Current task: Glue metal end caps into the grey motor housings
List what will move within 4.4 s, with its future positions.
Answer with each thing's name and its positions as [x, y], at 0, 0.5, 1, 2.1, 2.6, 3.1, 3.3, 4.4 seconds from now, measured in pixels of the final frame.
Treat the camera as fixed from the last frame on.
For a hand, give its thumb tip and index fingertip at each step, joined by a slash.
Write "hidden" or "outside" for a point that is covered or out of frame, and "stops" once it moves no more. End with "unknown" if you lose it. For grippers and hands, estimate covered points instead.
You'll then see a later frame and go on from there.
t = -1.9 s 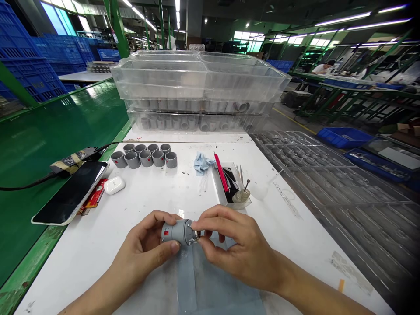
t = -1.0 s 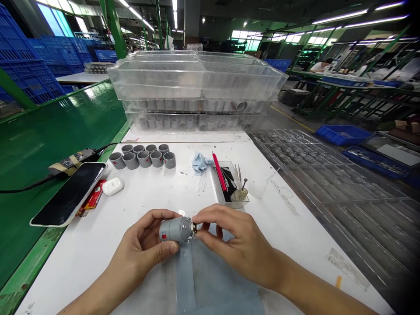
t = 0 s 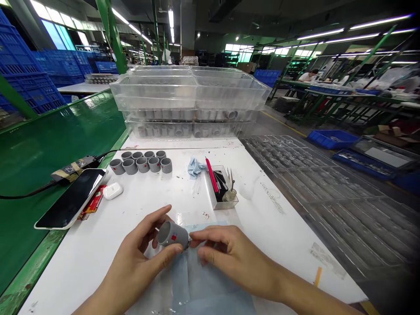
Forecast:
grey motor housing: [173, 235] [185, 245] [183, 240] [185, 244] [189, 258] [190, 259] [189, 259] [184, 242]
thin metal applicator rod: [232, 186] [232, 186] [197, 223] [246, 179] [249, 183] [196, 248] [194, 248] [236, 206]
left hand: [178, 239]/[171, 210] [184, 256]/[182, 218] [185, 252]/[179, 216] [184, 254]/[180, 219] [182, 265]/[191, 234] [182, 264]/[192, 235] [181, 263]/[191, 234] [182, 251]/[178, 220]
right hand: [201, 246]/[187, 235] [236, 184]/[235, 185] [209, 219]/[204, 217] [258, 176]/[258, 177] [260, 184]/[262, 180] [205, 246]/[199, 250] [203, 245]/[196, 248] [238, 211]/[239, 201]

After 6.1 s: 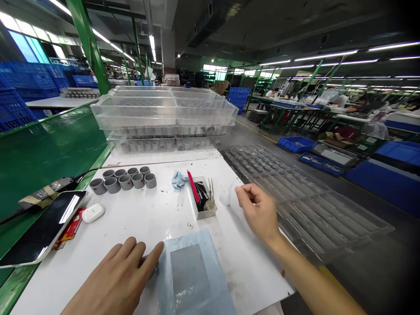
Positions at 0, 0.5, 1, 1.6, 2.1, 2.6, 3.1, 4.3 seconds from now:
white squeeze glue bottle: [226, 198] [226, 198] [244, 177] [234, 229] [192, 253] [191, 256] [198, 260] hidden
crumpled light blue cloth: [179, 180] [179, 180] [179, 180] [171, 174] [159, 224] [164, 226] [169, 243] [164, 247]
right hand: [235, 191]/[237, 198] [230, 193]/[233, 193] [243, 178]/[239, 169] [237, 226]/[225, 220] [185, 253]/[175, 241] [183, 256]/[173, 244] [192, 262]/[182, 266] [171, 256]/[166, 271]

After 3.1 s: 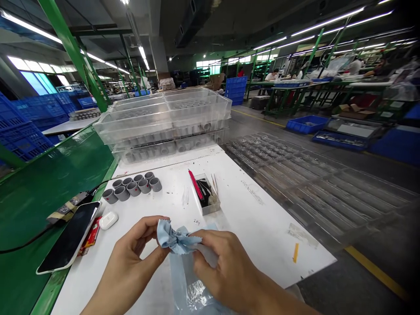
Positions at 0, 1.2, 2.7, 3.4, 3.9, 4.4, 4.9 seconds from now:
grey motor housing: hidden hidden hidden hidden hidden [156, 184] [165, 221]
white squeeze glue bottle: [205, 252] hidden hidden [202, 247] [212, 247] [245, 218] [247, 219]
crumpled light blue cloth: [176, 239] [172, 242] [174, 239] [145, 219] [169, 179] [191, 165] [191, 165]
left hand: [171, 238]/[167, 223] [165, 254]/[171, 233] [161, 250]/[168, 225] [138, 224]/[136, 204] [165, 185]/[166, 177] [154, 187]/[153, 183] [156, 213]/[157, 211]
right hand: [197, 253]/[187, 258] [175, 249]/[174, 263] [182, 251]/[180, 268] [197, 242]/[193, 249] [210, 246]/[202, 248] [243, 217]/[234, 225] [243, 223]/[238, 210]

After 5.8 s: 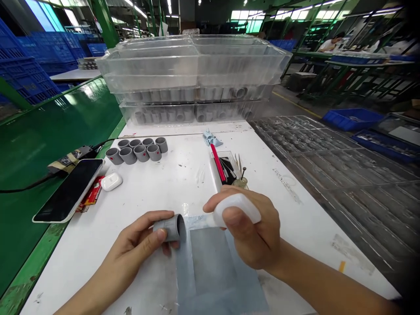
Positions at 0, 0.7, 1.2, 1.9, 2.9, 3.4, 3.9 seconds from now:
white squeeze glue bottle: [235, 210] [223, 207] [218, 207] [219, 205] [220, 198] [228, 202] [223, 202]
left hand: [167, 225]/[173, 212] [177, 238]/[173, 217] [177, 237]/[173, 216] [178, 236]/[174, 216] [177, 237]/[174, 217] [173, 235]/[168, 218] [173, 233]/[166, 237]
right hand: [226, 209]/[208, 217] [210, 203]/[203, 219] [207, 202]/[201, 220] [206, 199]/[199, 215] [209, 192]/[200, 208] [221, 195]/[206, 212] [212, 196]/[201, 210]

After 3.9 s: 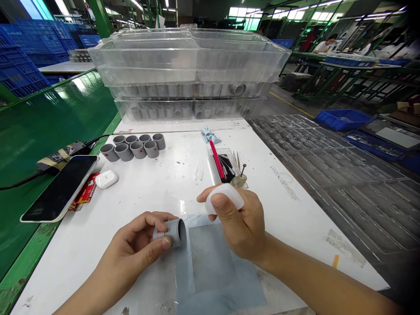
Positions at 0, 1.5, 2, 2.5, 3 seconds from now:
left hand: [172, 231]/[164, 235] [181, 238]/[174, 217] [178, 241]/[173, 218] [172, 239]/[171, 234] [173, 249]/[175, 226]

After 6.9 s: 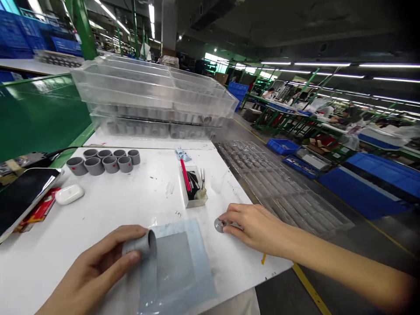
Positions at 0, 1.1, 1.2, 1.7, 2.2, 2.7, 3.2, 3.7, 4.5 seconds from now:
grey motor housing: [140, 246] [132, 237] [132, 238] [131, 238] [130, 240] [132, 234] [153, 234] [160, 238] [159, 233]
metal end cap: [219, 225] [152, 229] [150, 231] [148, 233] [146, 235] [151, 229] [155, 239] stops
thin metal applicator rod: [203, 186] [203, 186] [203, 186] [203, 186] [203, 186] [203, 186] [203, 186] [206, 183] [162, 219]
left hand: [138, 245]/[143, 231] [138, 242]/[142, 222] [138, 243]/[141, 223] [137, 243]/[142, 223] [138, 245]/[142, 225] [139, 240]/[132, 223] [160, 242]/[162, 205] [158, 248]/[161, 229] [162, 245]/[160, 223]
right hand: [227, 227]/[220, 222] [163, 232]/[153, 225] [161, 234]/[151, 225] [161, 237]/[148, 228] [159, 239]/[146, 229] [157, 232]/[154, 231] [175, 243]/[166, 249] [207, 179]/[207, 181] [166, 216]/[160, 215]

